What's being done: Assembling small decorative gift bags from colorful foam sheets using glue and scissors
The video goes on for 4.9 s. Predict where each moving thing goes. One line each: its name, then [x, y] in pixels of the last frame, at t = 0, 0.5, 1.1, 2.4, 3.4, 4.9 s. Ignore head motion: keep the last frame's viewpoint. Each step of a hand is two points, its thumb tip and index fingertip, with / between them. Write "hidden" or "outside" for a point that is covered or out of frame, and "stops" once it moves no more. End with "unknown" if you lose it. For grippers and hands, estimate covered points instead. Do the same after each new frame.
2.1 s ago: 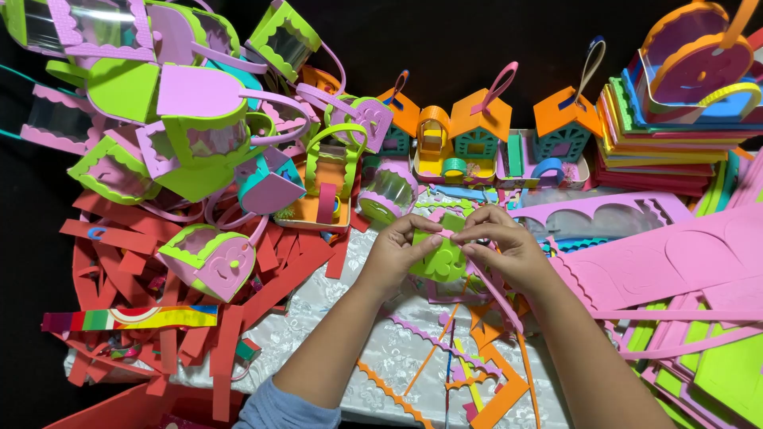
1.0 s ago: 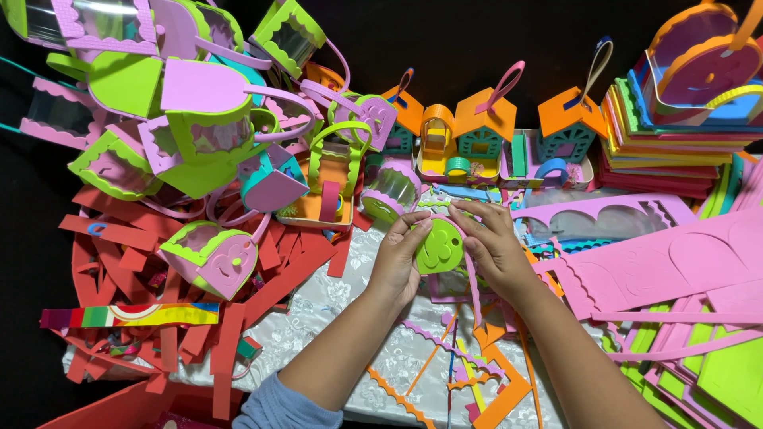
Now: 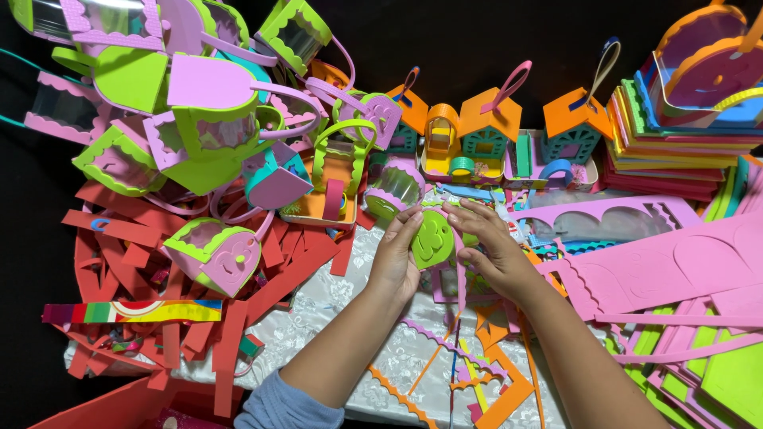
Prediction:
left hand: [417, 216]/[416, 210] [414, 217]/[413, 210] [416, 219]/[416, 214] [441, 230]/[416, 208] [445, 229]/[409, 206] [451, 232]/[420, 209]
right hand: [458, 250]/[445, 219] [456, 250]/[444, 219] [452, 248]/[452, 224] [458, 244]/[450, 226] [452, 246]/[450, 224] [456, 250]/[464, 229]

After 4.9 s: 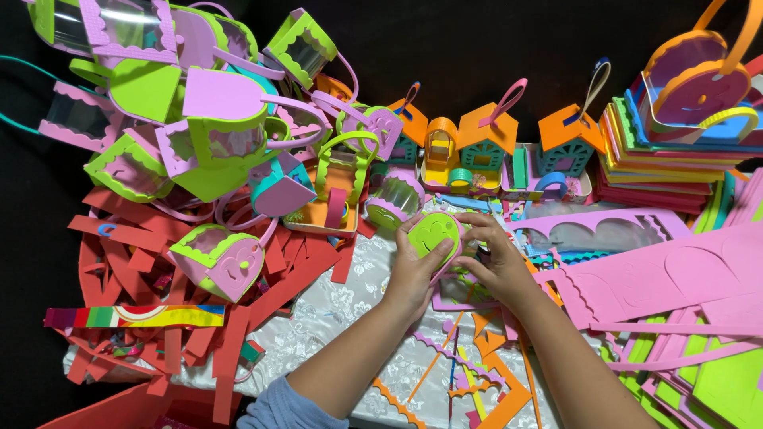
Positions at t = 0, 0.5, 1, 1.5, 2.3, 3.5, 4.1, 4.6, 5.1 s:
green and pink foam gift bag with clear window: [438, 240] [452, 247] [464, 244] [470, 240] [471, 239] [461, 221] [442, 223] [415, 209] [409, 205]
small black-handled scissors: hidden hidden hidden hidden hidden [468, 261] [468, 251] [467, 245] [480, 224]
left hand: [448, 241]/[418, 218] [459, 270]/[438, 221] [448, 258]/[441, 208] [455, 268]/[461, 250] [452, 269]/[457, 248] [457, 265]/[431, 223] [460, 252]/[397, 204] [400, 231]/[397, 199] [370, 211]/[416, 211]
right hand: [453, 257]/[461, 237] [451, 283]/[450, 234] [454, 273]/[468, 225] [459, 266]/[480, 220] [463, 265]/[487, 219] [480, 245]/[500, 194] [466, 251]/[483, 203] [473, 253]/[480, 243] [490, 238]/[484, 231]

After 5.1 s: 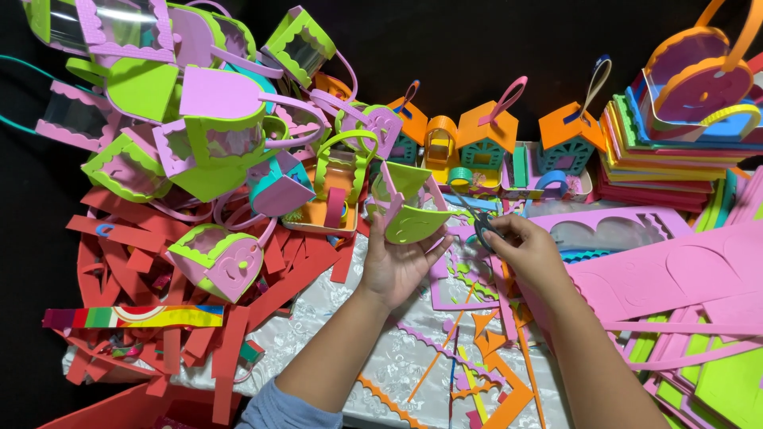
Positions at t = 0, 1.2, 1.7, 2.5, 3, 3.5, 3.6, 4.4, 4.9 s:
small black-handled scissors: [480, 223] [474, 267] [475, 270] [480, 257] [465, 261] [475, 270] [474, 271] [468, 260] [473, 264]
left hand: [370, 210]/[416, 210] [416, 225]/[371, 186] [428, 239]/[369, 182] [423, 238]/[359, 183] [426, 246]/[352, 187] [427, 251]/[362, 188] [430, 247]/[364, 185] [426, 240]/[361, 185] [420, 236]/[367, 184]
right hand: [490, 237]/[485, 230] [463, 282]/[461, 272] [465, 286]/[464, 272] [467, 270]/[472, 252] [476, 273]/[472, 247] [463, 280]/[467, 264] [458, 285]/[469, 268] [456, 276]/[470, 275] [459, 281]/[464, 269]

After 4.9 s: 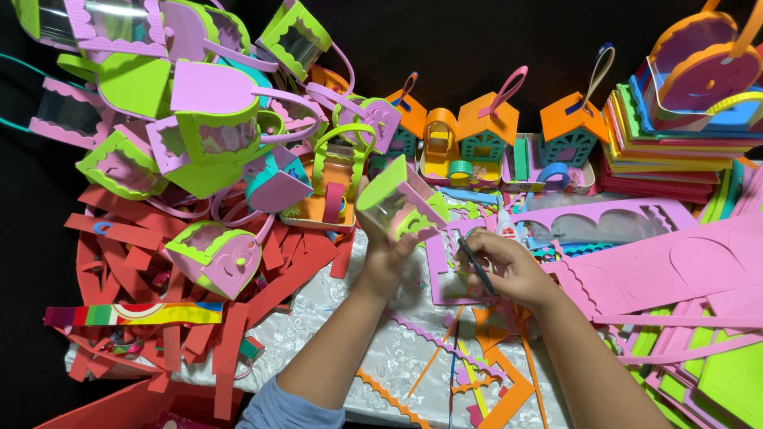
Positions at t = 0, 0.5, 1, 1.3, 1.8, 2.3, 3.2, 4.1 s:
green and pink foam gift bag with clear window: [403, 204] [414, 202] [456, 227] [469, 232] [465, 248] [467, 250] [469, 255] [460, 246]
small black-handled scissors: [473, 261] [471, 239] hidden hidden hidden hidden hidden hidden
left hand: [419, 233]/[365, 181] [399, 230]/[393, 188] [436, 238]/[424, 210] [473, 305]/[437, 197] [473, 293]/[473, 234] [477, 290]/[474, 234] [478, 292]/[477, 235] [474, 281]/[457, 216]
right hand: [459, 278]/[464, 266] [482, 248]/[497, 232] [469, 259]/[469, 243] [485, 246]/[487, 223] [477, 250]/[478, 229] [489, 242]/[485, 219] [488, 239]/[483, 227] [495, 234]/[488, 213]

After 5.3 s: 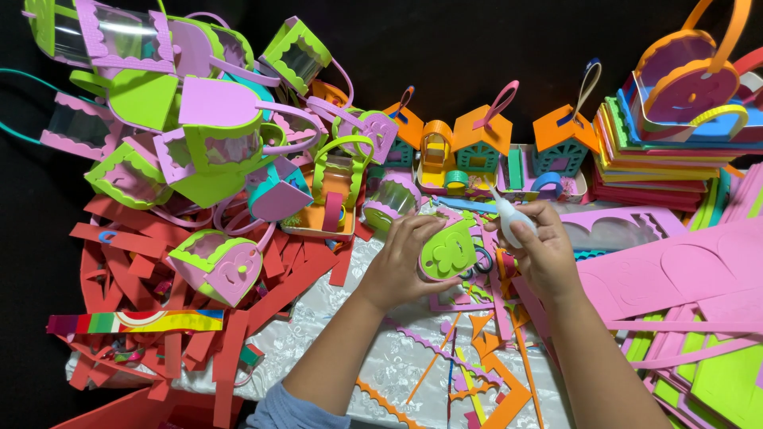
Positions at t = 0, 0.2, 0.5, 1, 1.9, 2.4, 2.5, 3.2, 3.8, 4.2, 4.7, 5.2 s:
green and pink foam gift bag with clear window: [447, 250] [449, 251] [449, 252] [449, 252] [451, 252] [459, 261] [460, 262] [464, 268] stops
small white glue bottle: [513, 220] [527, 226] [527, 229] [528, 229] [532, 229] [501, 242] [502, 245] hidden hidden hidden hidden hidden
left hand: [460, 284]/[445, 220] [461, 286]/[450, 224] [462, 286]/[451, 223] [462, 284]/[453, 224] [462, 283]/[453, 226] [472, 299]/[464, 236] [473, 298]/[465, 236] [474, 304]/[470, 242] stops
right hand: [515, 223]/[512, 210] [518, 229]/[518, 215] [520, 234]/[522, 221] [518, 231]/[518, 221] [523, 229]/[525, 220] [499, 238]/[512, 238] [495, 223]/[499, 222] [480, 251]/[475, 245] [479, 251]/[473, 242] [480, 250]/[474, 241] [478, 251]/[475, 229] [478, 250]/[473, 241]

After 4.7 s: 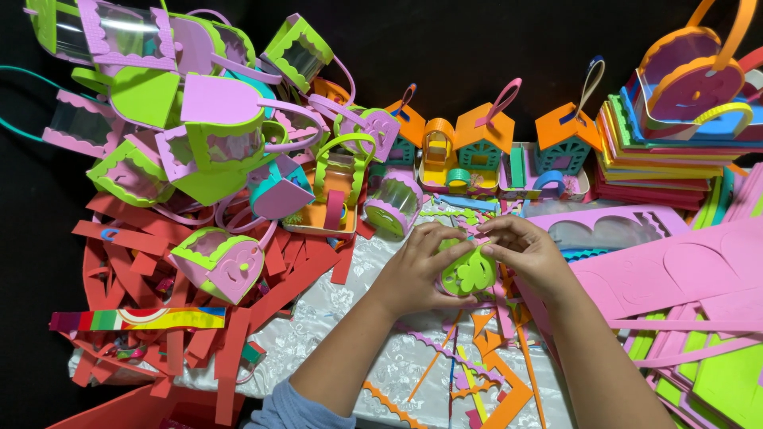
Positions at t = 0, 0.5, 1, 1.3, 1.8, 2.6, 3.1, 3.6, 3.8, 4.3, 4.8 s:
green and pink foam gift bag with clear window: [467, 266] [466, 266] [466, 266] [467, 266] [457, 253] [470, 245] [461, 237] [454, 225] [471, 227] [476, 267] [460, 261]
left hand: [478, 300]/[476, 245] [475, 300]/[474, 244] [476, 297]/[474, 243] [477, 301]/[474, 244] [468, 294]/[454, 226] [457, 297]/[440, 206] [456, 270]/[424, 198] [456, 262]/[415, 196] [447, 255]/[435, 208] [432, 282]/[457, 226] [421, 223]/[443, 206]
right hand: [480, 250]/[477, 228] [480, 249]/[475, 240] [479, 252]/[475, 241] [479, 253]/[474, 243] [496, 233]/[482, 216] [490, 236]/[490, 237] [471, 235]/[473, 224] [480, 245]/[500, 244] [504, 226]/[516, 225] [500, 237]/[507, 233] [511, 212]/[507, 212]

